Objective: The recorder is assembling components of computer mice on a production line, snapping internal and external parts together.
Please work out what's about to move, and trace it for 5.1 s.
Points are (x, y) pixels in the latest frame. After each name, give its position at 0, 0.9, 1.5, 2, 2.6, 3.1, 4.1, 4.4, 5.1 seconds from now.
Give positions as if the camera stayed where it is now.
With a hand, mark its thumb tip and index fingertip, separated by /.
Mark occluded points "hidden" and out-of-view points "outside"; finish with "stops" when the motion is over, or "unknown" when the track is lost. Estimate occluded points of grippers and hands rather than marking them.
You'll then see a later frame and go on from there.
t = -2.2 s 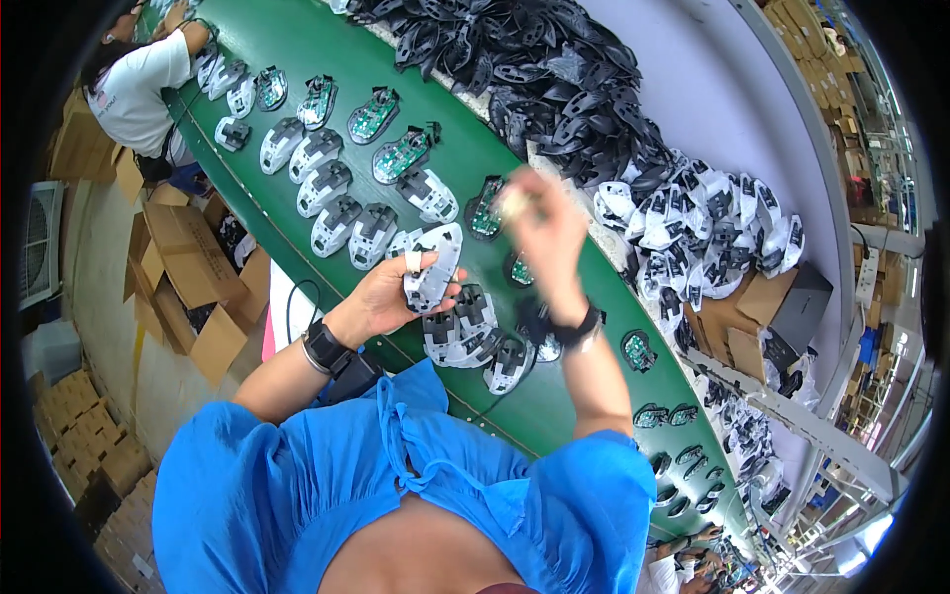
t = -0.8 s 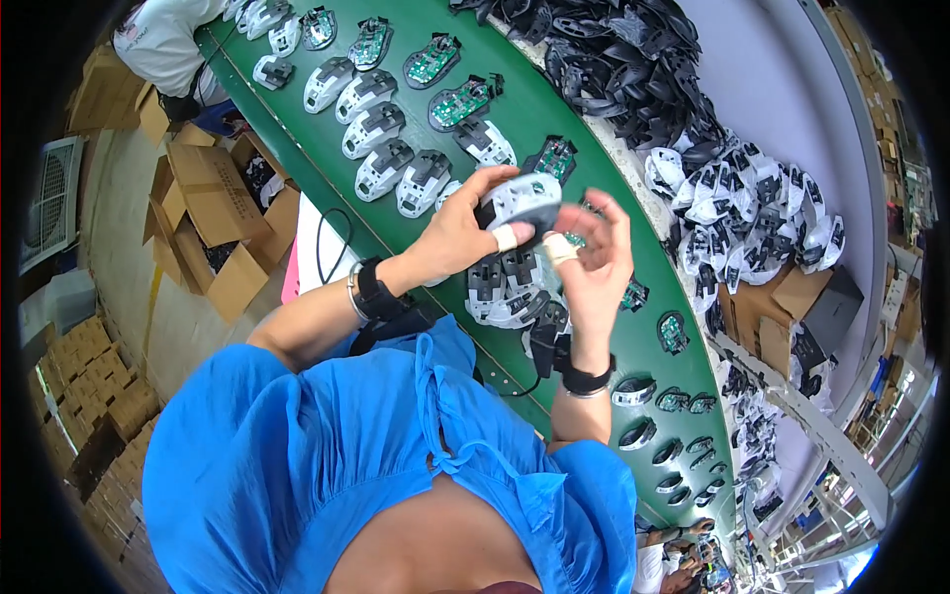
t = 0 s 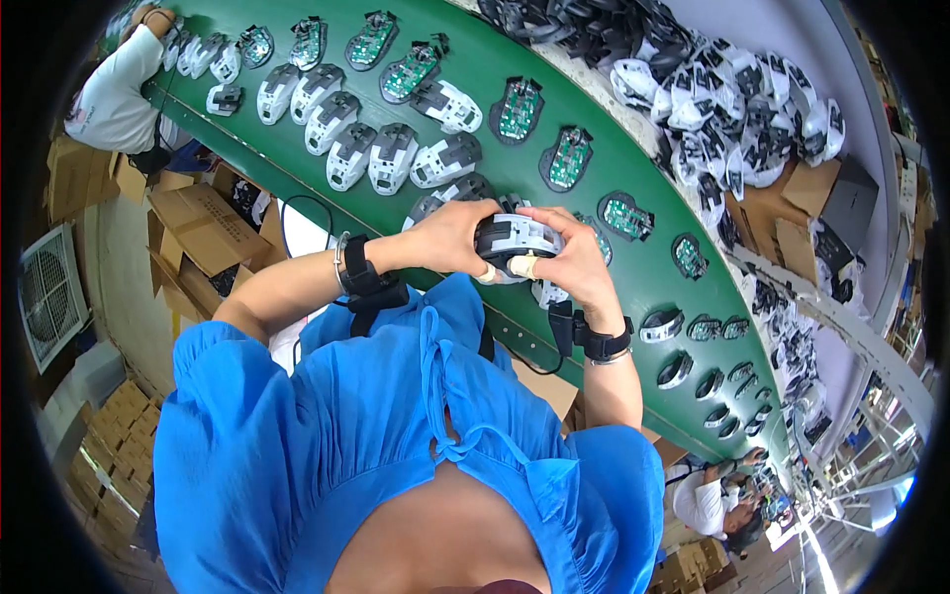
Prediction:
white and black mouse shell: (517, 244) (642, 297) stops
white and black mouse shell: hidden hidden (520, 123) (446, 132) (443, 124) (447, 172) (490, 129) (486, 181) (463, 173)
black mouse side panel: hidden hidden hidden hidden (547, 110) (556, 120) (520, 137) hidden hidden
left hand: (494, 276)/(497, 224) (523, 238)/(546, 227) (520, 120)/(517, 105) (420, 152)/(454, 108) (369, 72)/(432, 68) (422, 114)/(474, 145) (491, 174)/(475, 113) (460, 231)/(490, 149) (444, 225)/(457, 135)
right hand: (521, 266)/(522, 213) (629, 225)/(658, 212) (602, 39)/(628, 50) (610, 44)/(623, 50) (557, 135)/(563, 128) (552, 140)/(559, 132) (506, 151)/(507, 140) (501, 203)/(513, 149) (423, 217)/(464, 118)

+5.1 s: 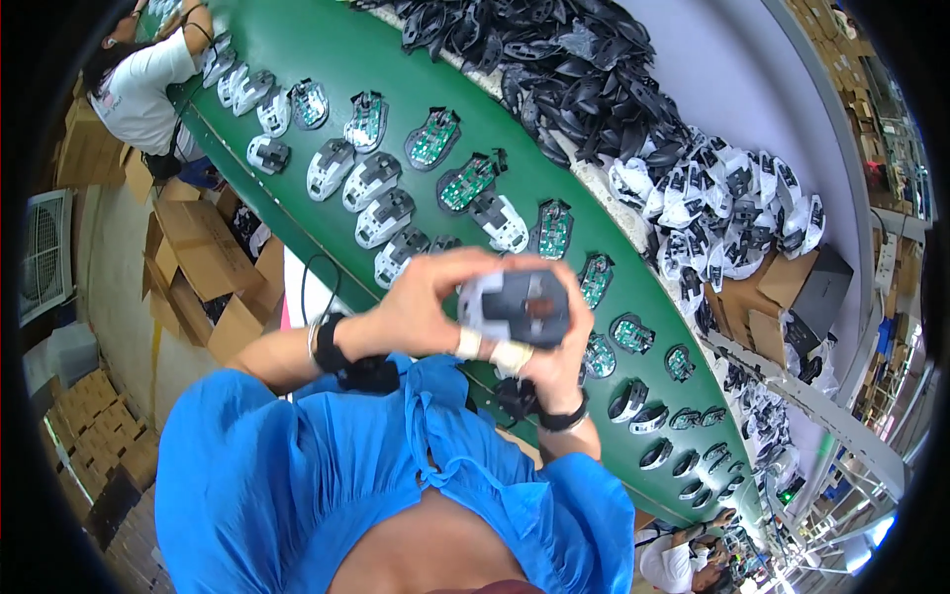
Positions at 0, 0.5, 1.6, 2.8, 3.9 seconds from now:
white and black mouse shell: (514, 307) (528, 294) (462, 191) (511, 248) hidden
black mouse side panel: hidden hidden (557, 127) (519, 267) hidden
left hand: (493, 345)/(508, 271) (496, 342)/(526, 247) (452, 172)/(477, 186) (516, 270)/(517, 218) (522, 344)/(550, 309)
right hand: (483, 342)/(517, 259) (521, 331)/(547, 235) (562, 134)/(580, 132) (532, 267)/(553, 208) (623, 371)/(635, 366)

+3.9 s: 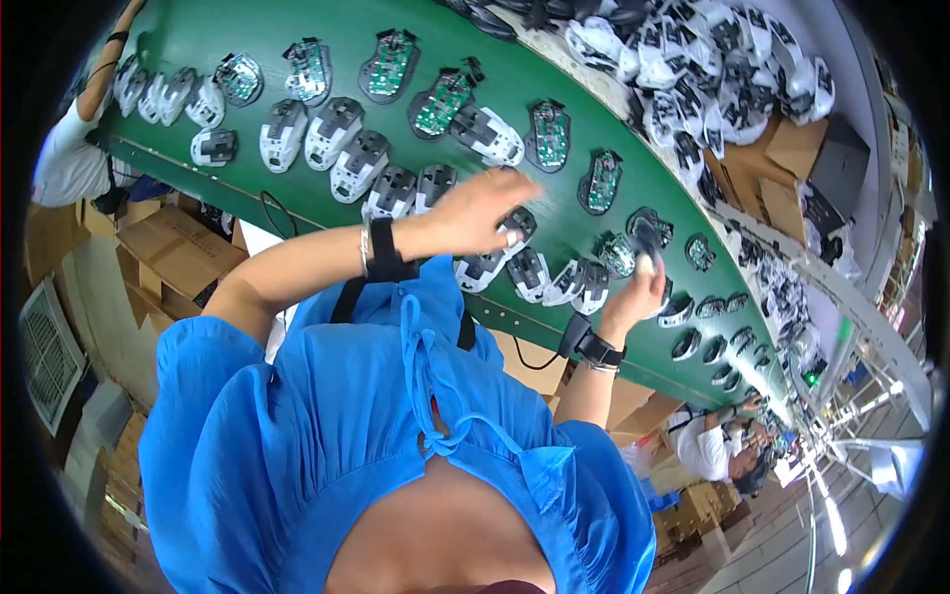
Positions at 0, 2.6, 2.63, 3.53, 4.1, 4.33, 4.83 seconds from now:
large bunch of white mouse shells: hidden (509, 191) (508, 194) (480, 238) (459, 190) (387, 155) (110, 240)
left hand: (513, 247)/(537, 202) (434, 200)/(523, 162) (438, 200)/(529, 154) (446, 216)/(480, 180) (438, 177)/(468, 130) (357, 175)/(373, 93) (91, 273)/(81, 257)
right hand: (633, 261)/(645, 254) (514, 187)/(585, 222) (515, 188)/(587, 223) (472, 259)/(531, 275) (460, 225)/(510, 225) (371, 188)/(434, 176) (117, 234)/(117, 172)

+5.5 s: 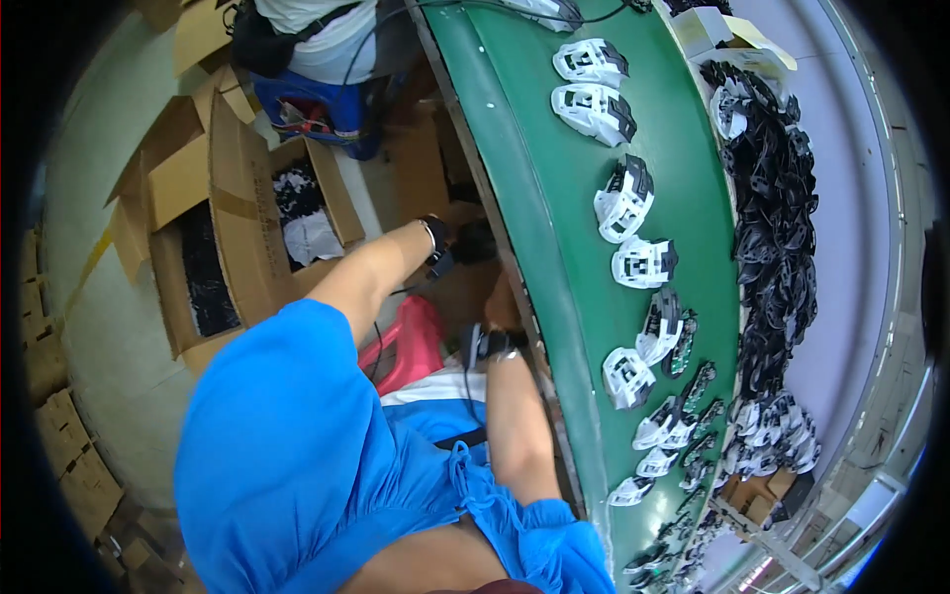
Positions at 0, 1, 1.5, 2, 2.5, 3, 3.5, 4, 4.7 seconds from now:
small stack of white mouse shells: hidden (641, 484) (662, 465) (699, 466) (679, 488) (663, 501) (671, 503) (547, 458) hidden
pair of white mouse shells: (665, 426) (665, 426) (665, 426) (665, 426) (665, 426) (673, 435) (667, 455) (471, 333) hidden
left hand: (481, 216)/(485, 215) (559, 346)/(562, 344) (498, 292)/(508, 289) (420, 253)/(439, 245) (633, 444)/(667, 457) (665, 447)/(679, 415) (653, 455)/(685, 448) (466, 365)/(483, 301) (473, 236)/(467, 239)
right hand: (493, 272)/(516, 257) (628, 502)/(651, 505) (643, 464)/(678, 472) (677, 474)/(715, 465) (660, 490)/(697, 491) (645, 502)/(683, 503) (656, 500)/(687, 505) (533, 505)/(555, 439) (482, 401)/(480, 345)

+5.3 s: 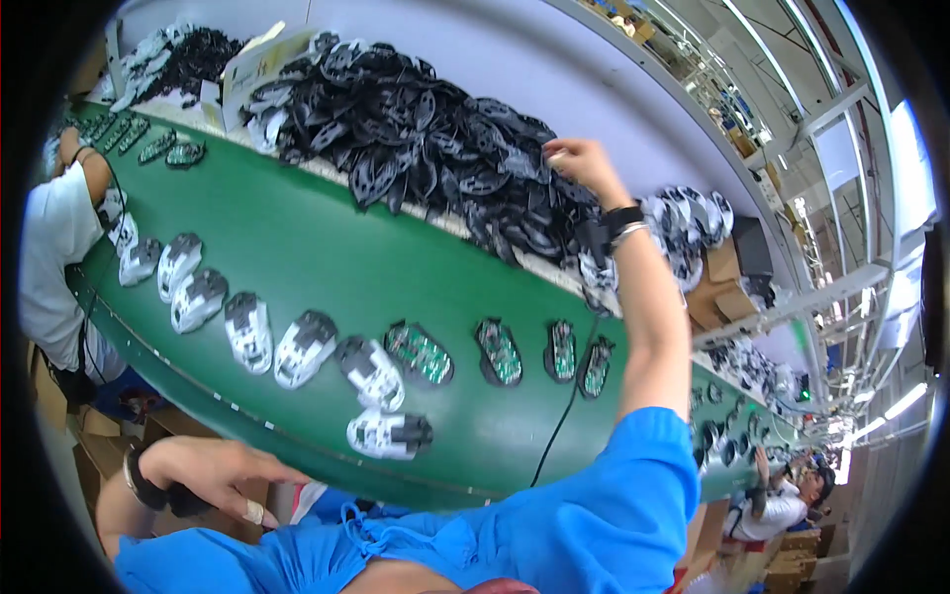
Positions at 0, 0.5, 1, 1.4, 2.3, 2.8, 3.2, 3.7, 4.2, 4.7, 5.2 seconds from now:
clear plastic bag: (552, 166) (549, 142) (549, 147) (522, 144) (763, 226) (753, 263) (745, 287) (745, 283) (749, 283) (749, 281) (742, 278)
left hand: (275, 531)/(311, 486) (514, 154)/(497, 136) (570, 96)/(567, 100) (523, 123)/(542, 102) (570, 153)/(597, 137) (464, 186)/(476, 171) (562, 213)/(576, 196) (564, 201)/(567, 191) (564, 181)/(566, 167) (599, 311)/(597, 306) (601, 307)/(603, 301)
right hand: (552, 160)/(545, 147) (567, 144)/(565, 140) (579, 140)/(576, 128) (573, 138)/(570, 131) (755, 228)/(760, 234) (743, 293)/(755, 298) (733, 297)/(741, 291) (736, 300)/(748, 286) (746, 292)/(752, 288) (752, 291)/(754, 283) (663, 312)/(670, 291)

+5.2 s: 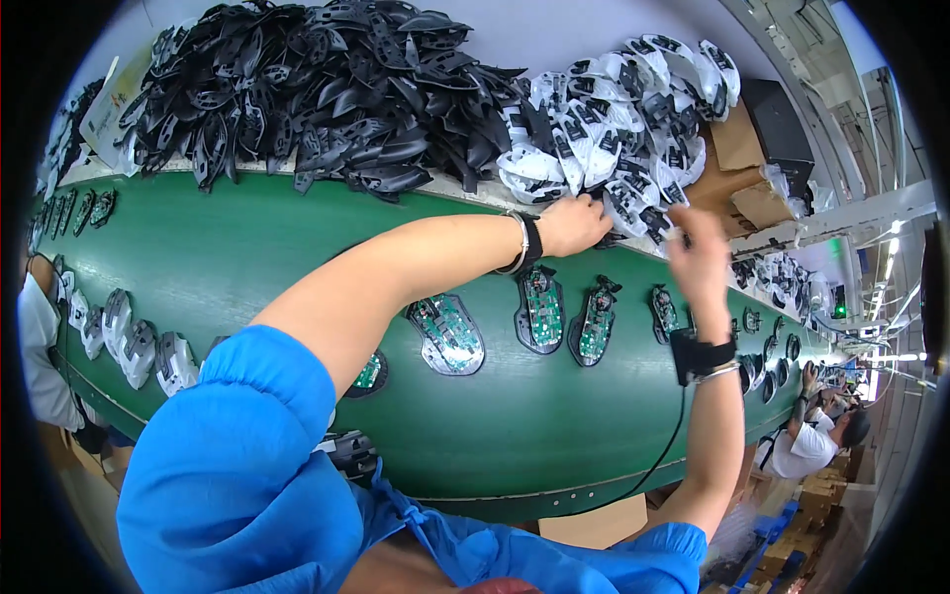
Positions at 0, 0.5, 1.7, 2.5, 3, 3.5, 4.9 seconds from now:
curved black plastic panel: (603, 226) (581, 205) (395, 30) (180, 160) hidden hidden hidden
curved black plastic panel: hidden hidden hidden (428, 145) (292, 493) (321, 475) (400, 374)
left hand: (588, 234)/(591, 225) (554, 212)/(565, 197) (388, 47)/(389, 29) (187, 169)/(200, 148) unknown
right hand: (674, 236)/(679, 205) (598, 246)/(606, 230) (491, 125)/(482, 73) (415, 159)/(424, 148) (308, 484)/(279, 475) (323, 484)/(306, 473) (391, 378)/(382, 352)

